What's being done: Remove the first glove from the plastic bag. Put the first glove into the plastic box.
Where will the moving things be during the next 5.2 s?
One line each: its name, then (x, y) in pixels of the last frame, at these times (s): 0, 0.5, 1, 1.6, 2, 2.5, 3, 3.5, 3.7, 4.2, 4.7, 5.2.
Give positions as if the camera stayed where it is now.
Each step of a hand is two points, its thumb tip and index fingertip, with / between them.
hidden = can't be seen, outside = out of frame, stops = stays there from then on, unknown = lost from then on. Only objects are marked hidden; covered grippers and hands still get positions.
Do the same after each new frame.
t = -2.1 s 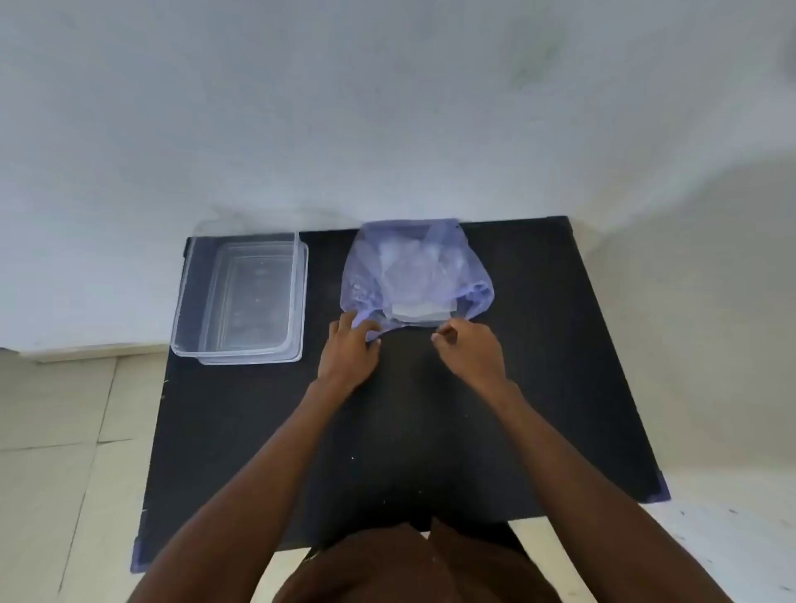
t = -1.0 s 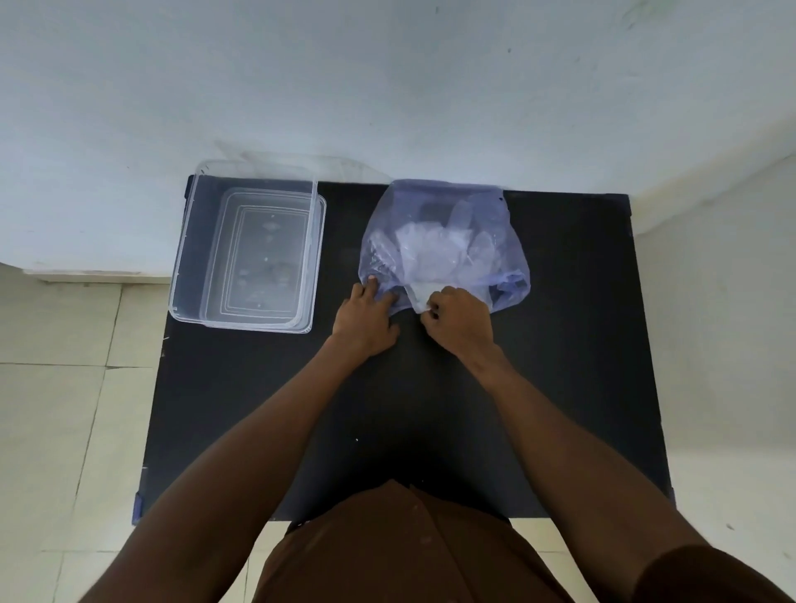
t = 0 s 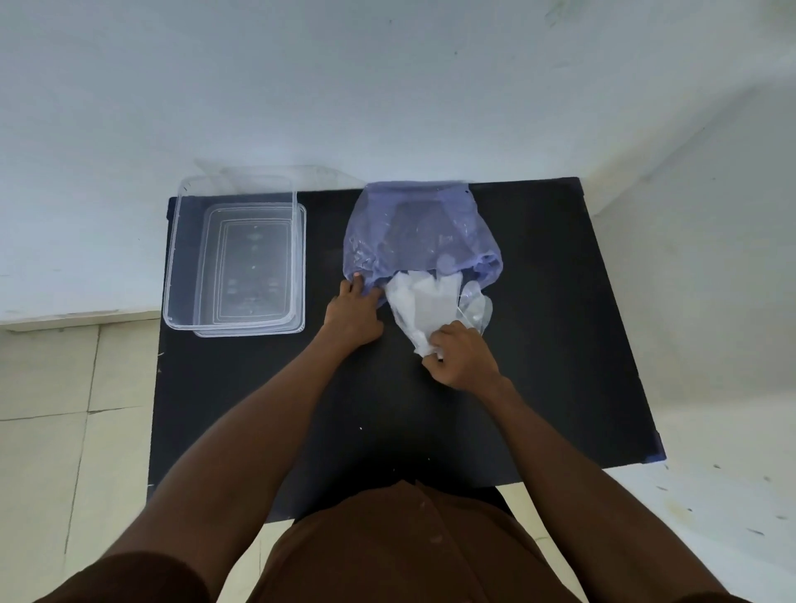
translucent plastic glove: (430, 311) (445, 337) (459, 375) (460, 386) (451, 382) (451, 381) (451, 378) (455, 393) (437, 400) (418, 415) (406, 423) (382, 407)
translucent plastic glove: (435, 316) (443, 338) (448, 365) (437, 373) (432, 376) (434, 377) (434, 377) (452, 375) stops
left hand: (377, 325)/(378, 284) (376, 317)/(381, 285) (406, 392)/(401, 373) (407, 441)/(418, 410) (405, 455)/(416, 415) (405, 454)/(417, 415) (403, 457)/(416, 417) (425, 406)/(425, 408) (410, 355)/(443, 371) (404, 391)/(411, 373) (330, 371)/(380, 366) (373, 381)/(369, 364)
right hand: (432, 356)/(445, 356) (445, 384)/(451, 384) (451, 426)/(450, 416) (427, 423)/(449, 416) (439, 422)/(446, 419) (448, 401)/(459, 409) (465, 403)/(464, 410) (476, 410)/(481, 398) (442, 429)/(450, 415) (463, 400)/(475, 375) (446, 416)/(442, 404) (408, 389)/(405, 360)

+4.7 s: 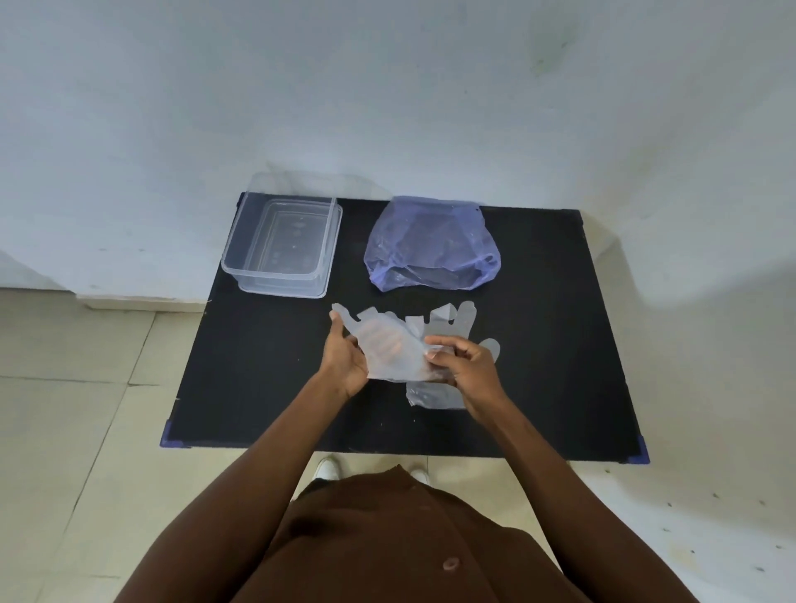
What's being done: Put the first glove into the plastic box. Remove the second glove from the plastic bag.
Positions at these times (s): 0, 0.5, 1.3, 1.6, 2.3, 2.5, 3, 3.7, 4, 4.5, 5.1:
translucent plastic glove: (392, 347) (375, 330) (274, 213) (280, 220) (290, 235) (289, 235) (291, 235) (290, 243) stops
left hand: (339, 311)/(380, 319) (372, 322)/(372, 315) (258, 206)/(260, 186) (252, 225)/(259, 207) (263, 229)/(259, 233) (264, 234)/(256, 219) (266, 244)/(271, 233) (271, 228)/(272, 216) (292, 222)/(298, 219) (383, 331)/(387, 328) (409, 385)/(412, 373)
right hand: (428, 358)/(426, 344) (398, 323)/(399, 307) (290, 209)/(293, 187) (300, 219)/(296, 196) (301, 242)/(315, 226) (297, 244)/(316, 224) (290, 252)/(303, 240) (293, 233)/(312, 221) (331, 234)/(336, 229) (440, 353)/(443, 347) (466, 384)/(478, 377)

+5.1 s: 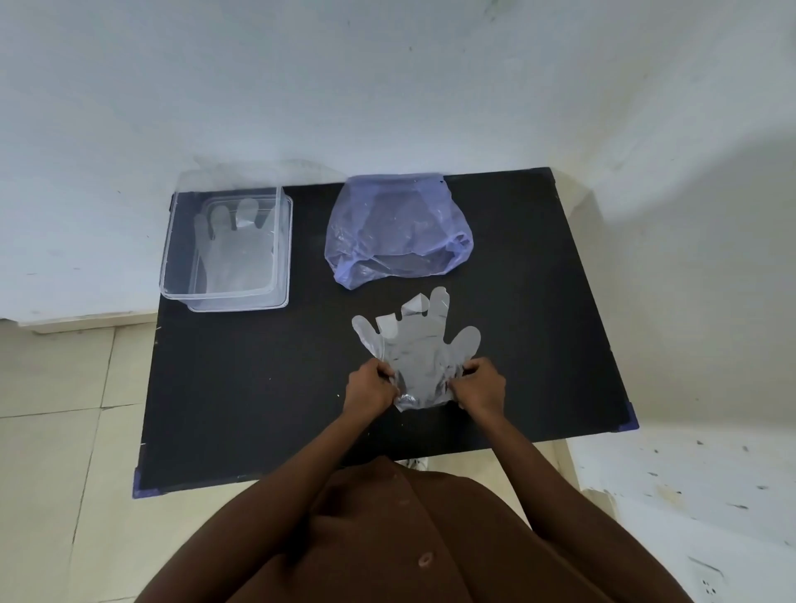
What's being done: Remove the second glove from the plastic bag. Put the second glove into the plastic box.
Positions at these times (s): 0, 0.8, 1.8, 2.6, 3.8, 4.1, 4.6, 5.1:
translucent plastic glove: (419, 353) (427, 339) (397, 359) (350, 314) (236, 237) (237, 242) stops
left hand: (392, 390)/(394, 378) (413, 331)/(422, 337) (382, 364)/(361, 315) (333, 307)/(320, 277) (231, 253)/(210, 225) (231, 249)/(209, 224) (213, 240)/(199, 208) (212, 263)/(199, 234)
right hand: (451, 380)/(463, 369) (449, 341)/(449, 325) (421, 356)/(415, 338) (362, 311)/(366, 277) (239, 258)/(256, 230) (245, 260)/(260, 244) (244, 268)/(260, 251) (249, 270)/(273, 238)

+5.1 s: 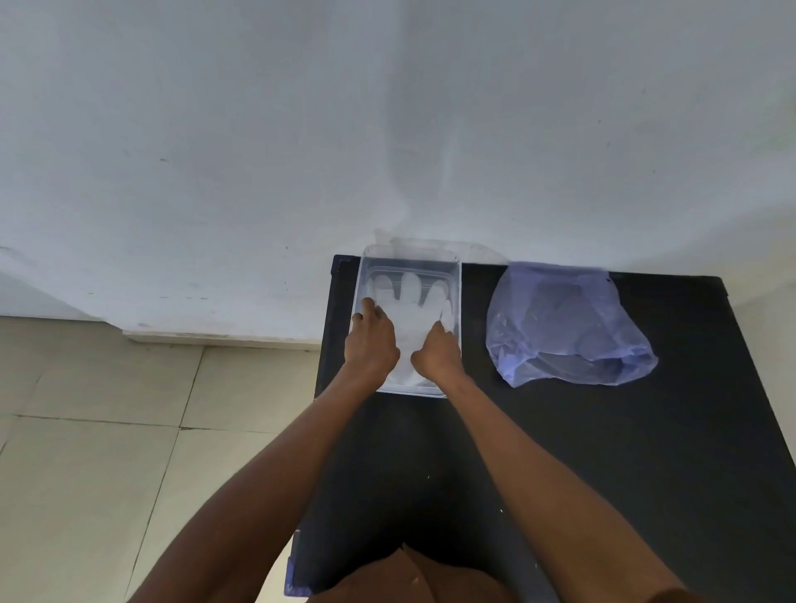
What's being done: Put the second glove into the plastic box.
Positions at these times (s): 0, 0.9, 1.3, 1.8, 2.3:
left hand: (390, 345)/(377, 312) (397, 363)/(401, 338) (394, 362)/(402, 340) (390, 359)/(395, 350) (391, 361)/(392, 351)
right hand: (417, 353)/(440, 321) (414, 356)/(433, 323) (419, 354)/(424, 345) (393, 307)/(402, 291) (387, 303)/(388, 307)

